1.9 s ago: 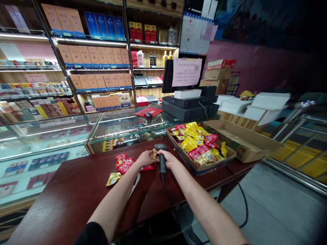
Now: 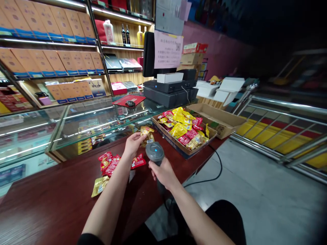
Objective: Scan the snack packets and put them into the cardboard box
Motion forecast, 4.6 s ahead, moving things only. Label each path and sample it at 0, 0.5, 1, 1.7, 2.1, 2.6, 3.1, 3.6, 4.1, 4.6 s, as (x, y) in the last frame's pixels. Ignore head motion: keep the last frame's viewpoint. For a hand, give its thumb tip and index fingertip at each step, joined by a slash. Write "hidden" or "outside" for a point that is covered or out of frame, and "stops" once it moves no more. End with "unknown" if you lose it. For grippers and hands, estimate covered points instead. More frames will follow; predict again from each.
gray handheld barcode scanner: (157, 165) (157, 166) (158, 165) (159, 165) (172, 149) (215, 120) (211, 120) (173, 138) (151, 156) (165, 149)
gold snack packet: (147, 133) (149, 135) (149, 135) (149, 135) (155, 141) (192, 119) (198, 125) (205, 132) stops
red snack packet: (138, 161) (138, 161) (138, 161) (138, 161) (138, 161) (138, 161) (138, 161) (138, 161) (141, 160) (147, 146)
left hand: (147, 135)/(144, 135) (148, 136)/(146, 136) (148, 136)/(146, 135) (148, 136)/(146, 136) (155, 139)/(153, 138) (199, 118)/(193, 115) (182, 117)/(178, 113) (137, 149)/(136, 144) (140, 170)/(140, 160) (149, 145)/(148, 142)
right hand: (150, 162)/(151, 167) (150, 164)/(151, 168) (150, 163)/(152, 167) (150, 163)/(152, 166) (164, 146)/(163, 143) (206, 117)/(206, 116) (203, 117)/(203, 116) (166, 135)/(164, 133) (144, 154)/(144, 153) (159, 146)/(157, 144)

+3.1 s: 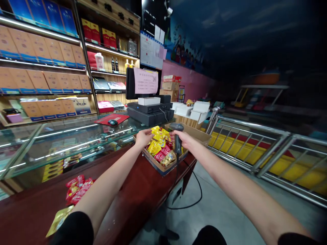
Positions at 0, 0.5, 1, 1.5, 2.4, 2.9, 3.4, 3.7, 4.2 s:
gray handheld barcode scanner: (177, 137) (146, 154) (126, 175) (140, 165) (144, 162) (140, 172) (137, 181) stops
gold snack packet: (170, 142) (176, 147) stops
red snack packet: (111, 182) (111, 182) (114, 181) (122, 165) (130, 161) (128, 157) (132, 150) stops
left hand: (155, 135)/(153, 131) (111, 168)/(111, 163) (113, 192)/(114, 180) (124, 162)/(123, 160) (129, 161)/(128, 161) (129, 157)/(127, 158) (131, 151)/(130, 152) stops
right hand: (172, 135)/(172, 134) (139, 152)/(138, 150) (119, 173)/(119, 172) (134, 163)/(132, 161) (139, 160)/(137, 156) (134, 169)/(134, 167) (129, 180)/(130, 182) stops

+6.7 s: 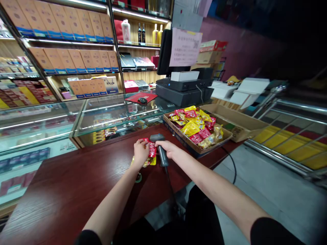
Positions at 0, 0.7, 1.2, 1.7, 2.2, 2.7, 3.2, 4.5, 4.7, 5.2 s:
gray handheld barcode scanner: (160, 149) (174, 141) (176, 141) (175, 140) (173, 157) (169, 162) (173, 159) (210, 116) (216, 110) (171, 137)
red snack packet: (150, 149) (163, 142) (160, 139) (159, 135) (157, 132) (159, 132) (159, 132) (211, 103) (211, 103) hidden
left hand: (148, 144)/(148, 142) (160, 140)/(158, 139) (163, 137)/(160, 132) (160, 136)/(156, 132) (157, 131)/(156, 130) (158, 132)/(157, 131) (159, 132)/(158, 130) (199, 104)/(191, 99) (195, 105)/(187, 101) (156, 131)/(152, 128)
right hand: (155, 146)/(154, 144) (170, 138)/(167, 134) (172, 137)/(170, 132) (171, 138)/(168, 133) (164, 157)/(164, 157) (161, 161)/(162, 163) (164, 158)/(163, 156) unknown

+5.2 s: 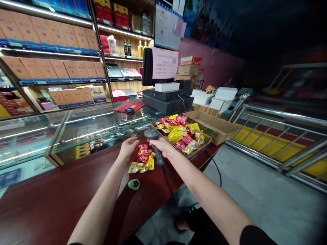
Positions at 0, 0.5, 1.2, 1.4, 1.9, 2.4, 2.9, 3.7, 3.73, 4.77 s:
gray handheld barcode scanner: (156, 146) (154, 151) (157, 148) (156, 151) (155, 165) (151, 180) (151, 180) (174, 139) (176, 135) (175, 128)
red snack packet: (144, 148) (142, 148) (141, 146) (140, 146) (143, 144) (141, 146) (140, 147) (161, 136) (163, 132) hidden
left hand: (141, 141)/(138, 138) (141, 147)/(140, 145) (140, 145)/(139, 145) (140, 144)/(140, 144) (144, 145)/(144, 145) (142, 144)/(141, 143) (141, 145)/(141, 143) (160, 133)/(159, 132) (162, 130)/(160, 129) (158, 129)/(155, 126)
right hand: (150, 144)/(149, 142) (147, 149)/(148, 147) (152, 145)/(150, 141) (151, 149)/(149, 145) (148, 165)/(145, 160) (142, 181)/(143, 183) (143, 181)/(144, 182) (167, 137)/(166, 135) (170, 134)/(169, 131) (169, 126)/(167, 124)

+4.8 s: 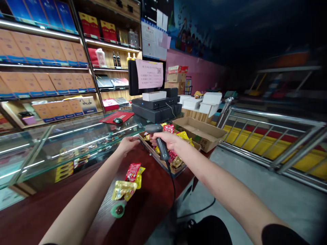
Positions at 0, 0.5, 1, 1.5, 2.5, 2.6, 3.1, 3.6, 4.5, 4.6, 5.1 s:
gray handheld barcode scanner: (159, 141) (142, 166) (141, 163) (135, 171) (138, 165) (139, 160) (147, 150) (176, 125) (160, 143) (154, 155) (148, 174)
red snack packet: (133, 172) (133, 172) (133, 161) (126, 151) (123, 150) (126, 152) (135, 149) (163, 127) hidden hidden hidden
left hand: (143, 142)/(141, 139) (129, 165)/(128, 161) (132, 163)/(130, 158) (126, 156)/(125, 153) (123, 154)/(124, 151) (124, 154)/(125, 151) (131, 151)/(133, 148) (158, 123)/(159, 123) (139, 141)/(139, 139) (135, 151)/(135, 149) (137, 169)/(137, 164)
right hand: (153, 139)/(151, 136) (135, 165)/(135, 162) (136, 162)/(136, 160) (128, 172)/(127, 171) (131, 165)/(129, 160) (133, 159)/(131, 154) (141, 149)/(141, 147) (170, 123)/(170, 122) (153, 141)/(152, 139) (148, 153)/(145, 150) (142, 170)/(141, 166)

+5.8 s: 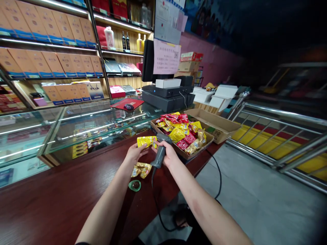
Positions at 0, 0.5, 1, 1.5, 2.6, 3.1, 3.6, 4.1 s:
gray handheld barcode scanner: (161, 150) (158, 167) (152, 169) (154, 169) (206, 115) (206, 115) (169, 155) (159, 176)
yellow snack packet: (147, 142) (143, 143) (144, 142) (143, 142) (185, 115) (185, 125) stops
left hand: (148, 144)/(147, 142) (144, 142)/(143, 140) (143, 142)/(143, 141) (144, 142)/(143, 141) (189, 112)/(185, 112) (184, 113)/(180, 111) (151, 146)/(150, 142) (144, 167)/(138, 168)
right hand: (159, 144)/(158, 141) (150, 167)/(149, 165) (145, 168)/(146, 171) (146, 168)/(147, 169) (198, 113)/(197, 112) (198, 114)/(196, 113) (162, 153)/(161, 149) (152, 171)/(151, 165)

